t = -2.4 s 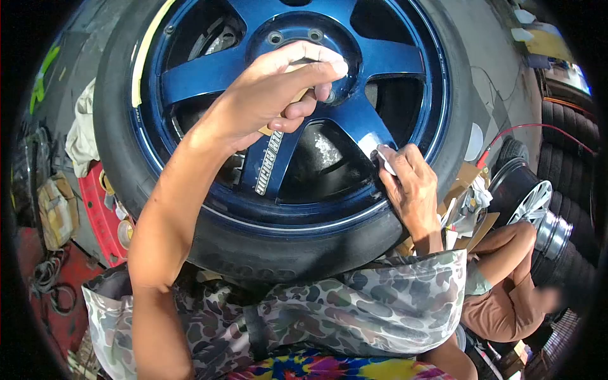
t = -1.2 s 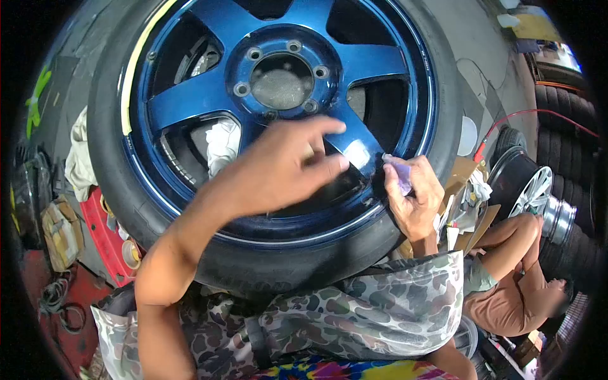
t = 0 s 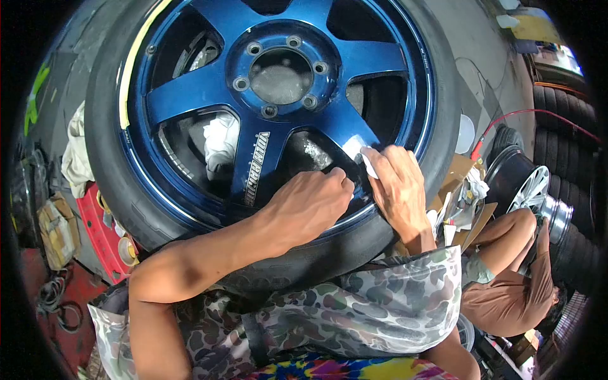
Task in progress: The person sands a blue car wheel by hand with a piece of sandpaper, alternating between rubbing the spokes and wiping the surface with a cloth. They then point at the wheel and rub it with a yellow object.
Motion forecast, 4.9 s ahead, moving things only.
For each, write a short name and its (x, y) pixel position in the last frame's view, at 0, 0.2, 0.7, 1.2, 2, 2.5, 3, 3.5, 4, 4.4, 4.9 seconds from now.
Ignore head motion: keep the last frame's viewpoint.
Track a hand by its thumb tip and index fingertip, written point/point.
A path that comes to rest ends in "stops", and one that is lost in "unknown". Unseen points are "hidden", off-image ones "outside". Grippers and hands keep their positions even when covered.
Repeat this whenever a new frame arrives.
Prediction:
purple sandpaper piece: (370, 164) (371, 168) (371, 169) (370, 168) (369, 169) (369, 166) (365, 170) (361, 176) (363, 177) (367, 168) (367, 162)
left hand: (346, 196)/(333, 192) (343, 193)/(330, 188) (343, 194)/(329, 189) (340, 195)/(328, 189) (330, 195)/(329, 190) (339, 196)/(329, 190) stops
right hand: (371, 176)/(368, 149) (370, 179)/(368, 153) (368, 179)/(368, 154) (367, 176)/(366, 154) (369, 179)/(365, 154) (369, 177)/(366, 151) (367, 181)/(362, 156) (361, 184)/(357, 161) (364, 187)/(359, 162) (368, 177)/(364, 151) (368, 174)/(366, 148)

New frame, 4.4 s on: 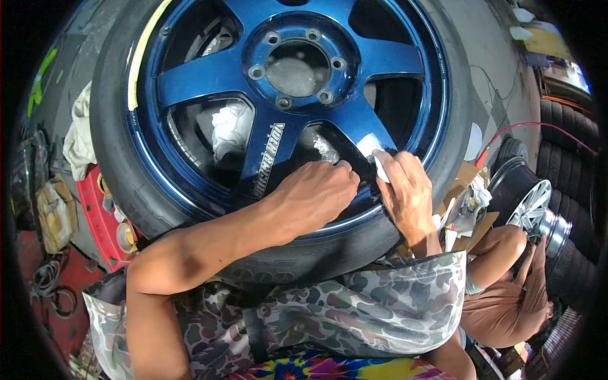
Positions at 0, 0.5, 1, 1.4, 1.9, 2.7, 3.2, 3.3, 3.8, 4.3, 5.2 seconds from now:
purple sandpaper piece: (380, 167) (381, 162) (382, 162) (377, 162) (375, 154) (379, 163) (416, 147) (425, 137) (430, 139) (425, 141) (417, 139)
left hand: (347, 192)/(337, 185) (349, 193)/(338, 185) (349, 193)/(339, 185) (348, 191)/(338, 181) (351, 192)/(341, 181) (346, 190)/(339, 179) (352, 167)/(361, 145) (333, 163)/(350, 116) (315, 157)/(339, 111) (337, 164)/(362, 128) (319, 169)/(347, 129)
right hand: (380, 177)/(379, 150) (380, 174)/(381, 148) (380, 173)/(380, 148) (383, 172)/(377, 142) (384, 166)/(375, 140) (382, 173)/(376, 144) (412, 155)/(414, 142) (421, 143)/(422, 136) (424, 146)/(425, 140) (421, 146)/(422, 139) (415, 145)/(416, 142)

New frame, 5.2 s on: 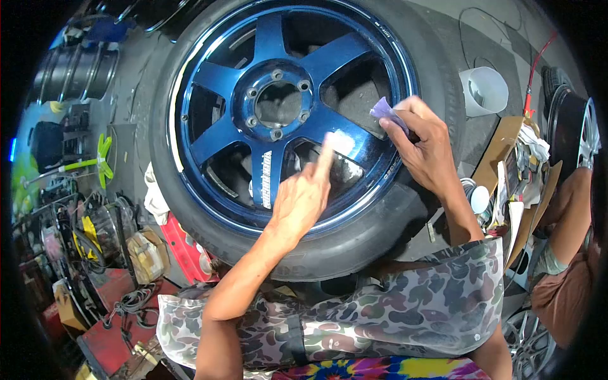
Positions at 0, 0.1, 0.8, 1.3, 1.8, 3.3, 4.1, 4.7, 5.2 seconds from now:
purple sandpaper piece: (387, 113) (386, 113) (365, 169) (372, 200) (390, 159) (383, 142) (377, 145) (350, 154) (342, 152)
small yellow sanding block: hidden hidden (324, 190) hidden hidden (370, 129) (366, 131) (341, 142) hidden
left hand: (323, 177)/(328, 134) (324, 183)/(332, 140) (350, 179)/(350, 176) (359, 205)/(364, 215) (342, 178)/(332, 148) (335, 187)/(336, 144) (343, 191)/(346, 146) (308, 149)/(300, 128) (297, 134)/(295, 122)
right hand: (384, 120)/(389, 117) (385, 118)/(390, 112) (362, 172)/(369, 170) (368, 213)/(376, 200) (381, 164)/(386, 157) (374, 146)/(366, 131) (371, 149)/(361, 135) (364, 167)/(338, 146) (355, 162)/(333, 145)

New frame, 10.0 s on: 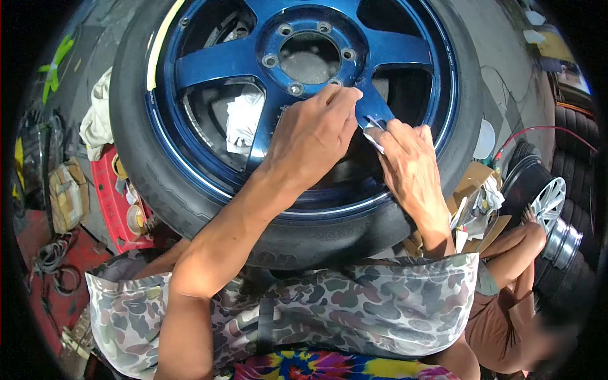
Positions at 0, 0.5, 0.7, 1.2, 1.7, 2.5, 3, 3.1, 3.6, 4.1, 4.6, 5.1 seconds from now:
purple sandpaper piece: (373, 139) (377, 141) (381, 150) (377, 146) (374, 143) (383, 155) (377, 147) (385, 157) (380, 152) (380, 155) (372, 148) (380, 155)
right hand: (381, 150)/(371, 132) (383, 151)/(373, 131) (388, 161)/(376, 139) (384, 156)/(373, 136) (380, 152)/(373, 133) (391, 166)/(378, 143) (385, 163)/(376, 138) (389, 168)/(381, 144) (387, 163)/(378, 141) (386, 164)/(374, 141) (384, 160)/(370, 135) (387, 164)/(378, 143)

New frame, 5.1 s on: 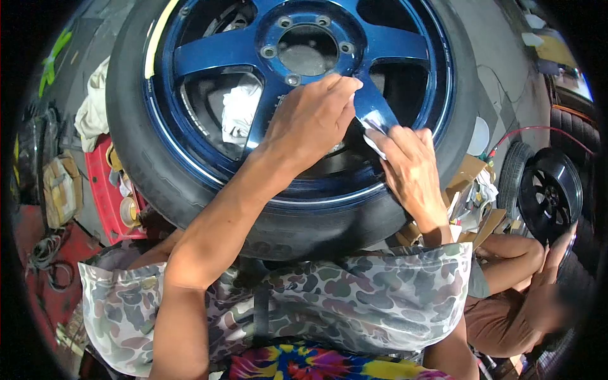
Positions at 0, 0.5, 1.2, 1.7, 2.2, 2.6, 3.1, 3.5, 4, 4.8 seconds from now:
purple sandpaper piece: (374, 143) (376, 141) (381, 139) (381, 134) (379, 127) (384, 138) (380, 142) (383, 145) (377, 129) (381, 144)
right hand: (381, 153)/(372, 132) (380, 154)/(372, 131) (385, 149)/(378, 129) (384, 146)/(378, 126) (386, 142)/(380, 121) (386, 150)/(379, 128) (384, 154)/(377, 132) (384, 155)/(378, 131) (385, 148)/(378, 123) (386, 155)/(378, 130)

